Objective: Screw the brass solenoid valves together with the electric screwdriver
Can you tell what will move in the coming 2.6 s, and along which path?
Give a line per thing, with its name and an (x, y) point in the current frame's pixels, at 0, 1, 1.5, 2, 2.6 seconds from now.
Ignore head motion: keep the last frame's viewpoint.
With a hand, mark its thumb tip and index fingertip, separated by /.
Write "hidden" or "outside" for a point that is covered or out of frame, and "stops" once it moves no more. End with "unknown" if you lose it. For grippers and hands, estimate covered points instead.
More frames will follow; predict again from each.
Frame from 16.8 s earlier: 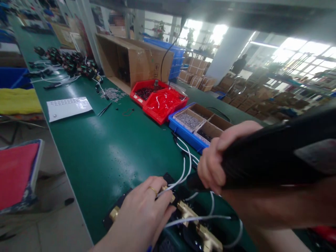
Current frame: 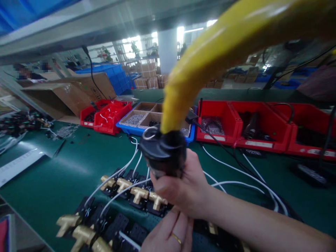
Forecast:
black electric screwdriver: (165, 154) (170, 158) (172, 159) hidden (243, 176)

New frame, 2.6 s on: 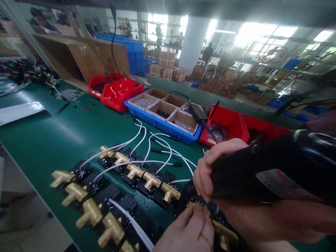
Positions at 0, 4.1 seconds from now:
left hand: (206, 232)/(210, 213) outside/(225, 243)

